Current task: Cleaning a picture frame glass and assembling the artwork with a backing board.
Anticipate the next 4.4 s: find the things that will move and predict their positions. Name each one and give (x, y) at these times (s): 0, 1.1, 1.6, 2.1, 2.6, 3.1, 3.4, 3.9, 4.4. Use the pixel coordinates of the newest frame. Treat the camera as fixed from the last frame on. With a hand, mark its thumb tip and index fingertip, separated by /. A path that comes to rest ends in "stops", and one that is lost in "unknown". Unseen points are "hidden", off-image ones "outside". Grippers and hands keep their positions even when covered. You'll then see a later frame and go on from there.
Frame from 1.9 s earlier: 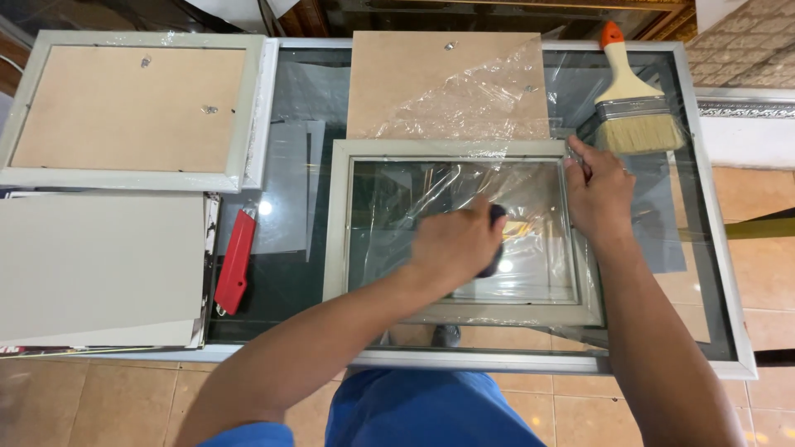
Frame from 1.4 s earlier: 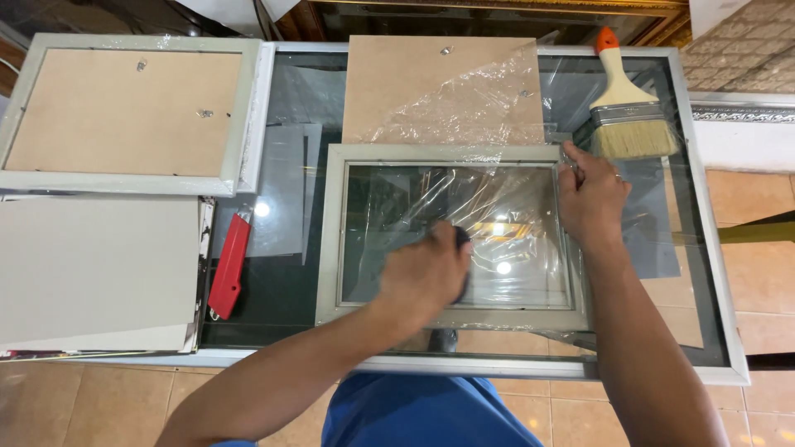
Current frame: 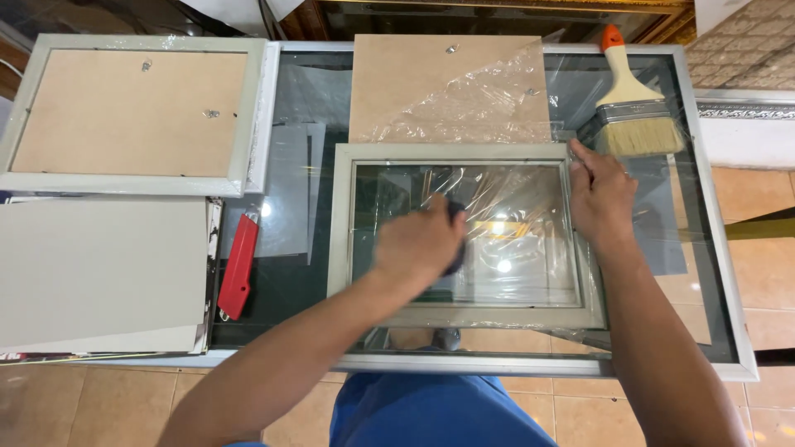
dark navy cloth: (452, 236) (374, 207) (531, 189) (530, 221) (512, 288) (473, 299) (442, 181) (427, 225) (397, 270)
left hand: (464, 219)/(439, 223) (374, 182)/(349, 186) (550, 167)/(538, 154) (558, 212)/(550, 196) (533, 287)/(530, 270) (490, 306)/(484, 285) (457, 169)/(444, 156) (445, 218)/(430, 206) (415, 271)/(399, 254)

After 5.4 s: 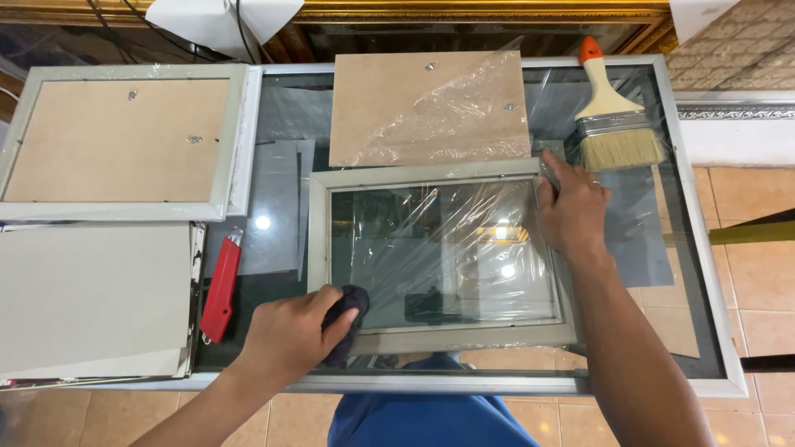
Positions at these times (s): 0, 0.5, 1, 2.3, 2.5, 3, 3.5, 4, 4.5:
dark navy cloth: (347, 317) (546, 292) (365, 282) (528, 234) (398, 228) (518, 223) (557, 191) (510, 187) (328, 198)
pale picture frame with glass pane: (440, 256) (441, 252) (441, 252) (441, 252) (441, 252) (441, 252) (441, 252) (424, 248) (396, 262)
left hand: (348, 310)/(331, 301) (563, 262)/(549, 249) (366, 261)/(345, 264) (526, 203)/(509, 204) (397, 203)/(380, 211) (518, 188)/(504, 189) (534, 177)/(534, 180) (309, 169)/(308, 160) (306, 173)/(311, 162)
right hand: (543, 186)/(546, 157) (540, 185)/(548, 157) (547, 183)/(549, 159) (548, 184)/(549, 157) (548, 184)/(549, 159) (566, 172)/(551, 154) (533, 197)/(564, 148) (504, 204)/(519, 174) (331, 212)/(321, 184)

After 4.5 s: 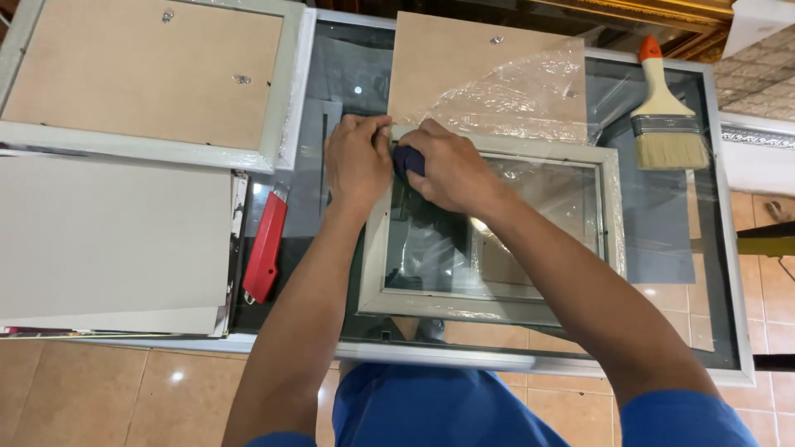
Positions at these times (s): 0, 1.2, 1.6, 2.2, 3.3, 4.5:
dark navy cloth: (410, 160) (426, 265) (508, 254) (571, 232) (415, 179) (584, 213)
left hand: (384, 131)/(389, 121) (403, 138)/(394, 129) (402, 141)/(393, 131) (404, 141)/(396, 133) (388, 142)/(394, 133) (414, 144)/(392, 134)
right hand: (412, 175)/(404, 144) (425, 284)/(410, 251) (498, 271)/(497, 234) (565, 251)/(576, 221) (422, 190)/(406, 167) (580, 234)/(574, 201)

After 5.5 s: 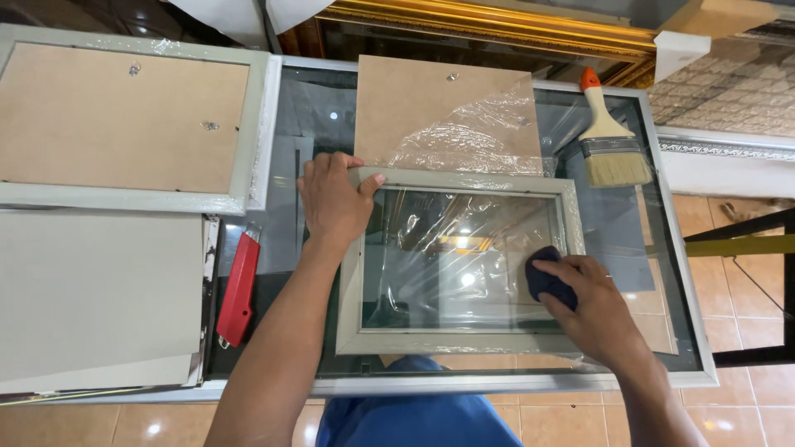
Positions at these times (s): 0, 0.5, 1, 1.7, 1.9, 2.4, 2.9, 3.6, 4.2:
dark navy cloth: (549, 278) (435, 249) (377, 239) (385, 210) (389, 277) (416, 212) (534, 265) (509, 282) (533, 265)
left hand: (379, 177)/(358, 169) (379, 179)/(358, 170) (381, 180)/(358, 171) (365, 163)/(359, 173) (372, 166)/(360, 172) (388, 172)/(360, 170) stops
right hand: (545, 302)/(534, 268) (433, 270)/(430, 237) (380, 255)/(372, 221) (386, 231)/(376, 205) (391, 301)/(378, 274) (414, 227)/(409, 202) (532, 286)/(522, 258) (508, 304)/(501, 274) (528, 283)/(532, 250)

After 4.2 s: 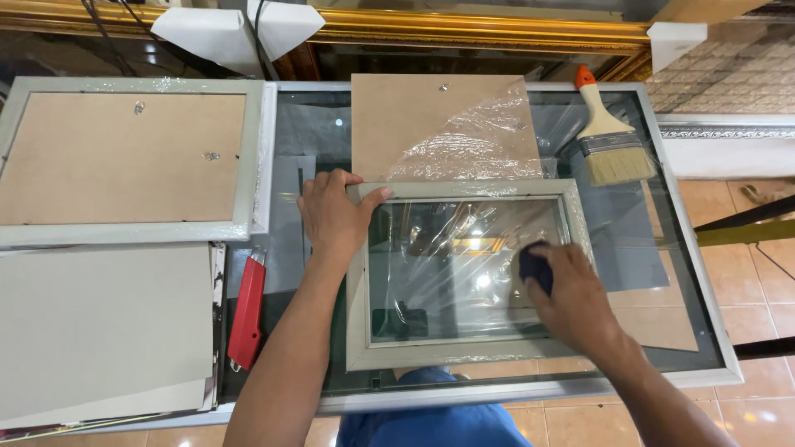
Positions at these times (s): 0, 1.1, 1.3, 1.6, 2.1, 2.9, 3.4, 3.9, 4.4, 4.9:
dark navy cloth: (537, 268) (404, 235) (420, 228) (542, 221) (450, 312) (400, 289) (537, 264) (378, 256) (391, 225) (559, 295)
left hand: (387, 190)/(357, 187) (385, 197)/(355, 190) (385, 196)/(355, 190) (385, 194)/(355, 190) (383, 194)/(356, 189) (384, 193)/(355, 188) (384, 194)/(357, 190) (352, 182)/(350, 185) (373, 187)/(353, 189) (384, 195)/(352, 188)
right hand: (533, 287)/(534, 253) (396, 257)/(401, 223) (416, 246)/(422, 215) (534, 233)/(549, 209) (459, 338)/(437, 322) (413, 317)/(393, 296) (537, 286)/(526, 258) (385, 272)/(375, 250) (395, 238)/(390, 216) (573, 322)/(546, 299)

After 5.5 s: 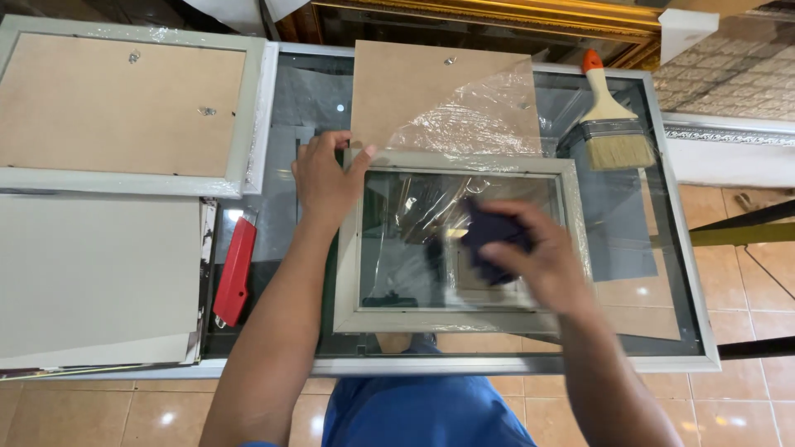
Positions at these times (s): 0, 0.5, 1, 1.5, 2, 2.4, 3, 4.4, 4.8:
dark navy cloth: (496, 241) (635, 193) (654, 209) stops
white-backed artwork sheet: (91, 273) (91, 273) (91, 273) (91, 273) (81, 276) (101, 260) (134, 234) (464, 245) (464, 245)
left hand: (369, 152)/(348, 139) (375, 167)/(361, 146) (375, 167)/(361, 157) (358, 117)/(306, 60) (30, 267)/(26, 284) unknown
right hand: (487, 256)/(487, 205) (622, 201)/(653, 174) (541, 198)/(555, 169) (540, 193)/(546, 159) (539, 193)/(542, 164) (538, 187)/(544, 163) (542, 215)/(548, 167) (547, 237)/(557, 199) (553, 185)/(576, 150)

